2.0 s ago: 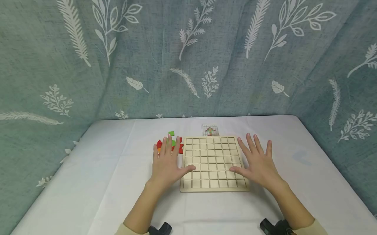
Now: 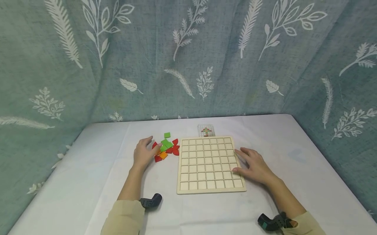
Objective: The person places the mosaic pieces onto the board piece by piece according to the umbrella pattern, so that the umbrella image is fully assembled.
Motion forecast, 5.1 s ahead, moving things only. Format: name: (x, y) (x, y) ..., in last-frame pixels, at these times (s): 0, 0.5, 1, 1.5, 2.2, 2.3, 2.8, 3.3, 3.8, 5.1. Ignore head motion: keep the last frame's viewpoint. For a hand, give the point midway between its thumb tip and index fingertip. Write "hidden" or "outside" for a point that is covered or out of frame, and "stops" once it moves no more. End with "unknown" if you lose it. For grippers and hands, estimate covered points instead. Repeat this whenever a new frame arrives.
red triangle tile: (155, 145) (156, 144) (157, 144) (156, 143) (153, 143) (154, 143) (167, 140) (176, 139) (189, 138) (206, 147)
left hand: (150, 140) (149, 142) (151, 142) (151, 143) (148, 144) (149, 143) (161, 141) (170, 140) (182, 138) (200, 147)

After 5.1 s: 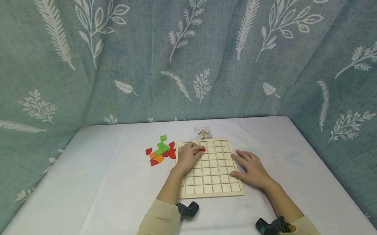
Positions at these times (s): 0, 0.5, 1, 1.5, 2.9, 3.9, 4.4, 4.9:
red quarter-circle tile: (154, 162) (154, 162) (154, 162) (154, 162) (154, 162) (154, 162) (156, 164) (162, 165)
left hand: (197, 150) (196, 149) (195, 151) (194, 149) (173, 153) (149, 160) (151, 163) (157, 166)

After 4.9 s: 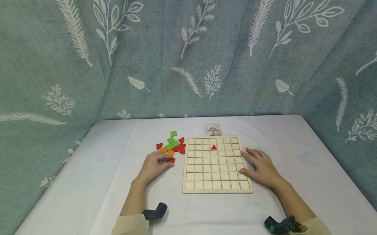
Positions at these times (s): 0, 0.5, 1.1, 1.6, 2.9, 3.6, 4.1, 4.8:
red quarter-circle tile: (171, 160) (175, 162) (178, 158) (187, 156) (205, 152) stops
left hand: (167, 161) (171, 163) (173, 159) (182, 157) (199, 153) (199, 153) (197, 151) (184, 146)

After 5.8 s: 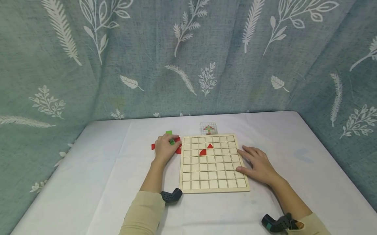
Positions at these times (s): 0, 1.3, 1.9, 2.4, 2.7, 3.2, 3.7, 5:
red quarter-circle tile: (177, 140) (177, 140) (186, 140) (192, 140) (198, 141) (208, 143) (216, 149) (218, 152)
left hand: (173, 139) (171, 138) (179, 139) (185, 139) (191, 140) (201, 142) (209, 148) (209, 150)

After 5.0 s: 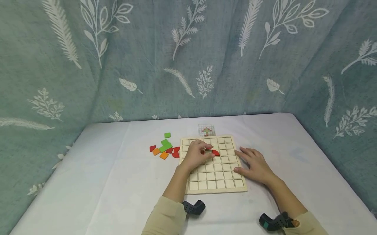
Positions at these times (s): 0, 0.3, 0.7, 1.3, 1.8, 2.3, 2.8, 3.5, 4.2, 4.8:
red quarter-circle tile: (176, 155) (176, 155) (176, 155) (176, 155) (176, 155) (175, 155) (175, 160) (175, 155) (184, 155) (190, 159)
left hand: (207, 151) (203, 151) (196, 149) (181, 150) (171, 153) (171, 154) (172, 159) (171, 156) (180, 155) (186, 160)

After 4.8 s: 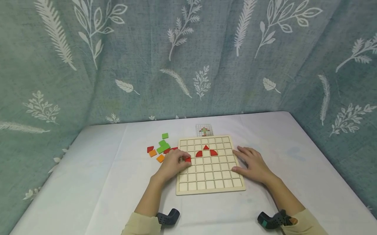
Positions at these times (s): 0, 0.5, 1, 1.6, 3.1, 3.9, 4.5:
red quarter-circle tile: (174, 149) (174, 149) (174, 149) (174, 149) (174, 156) stops
left hand: (184, 160) (181, 160) (184, 161) (182, 158) (167, 158) stops

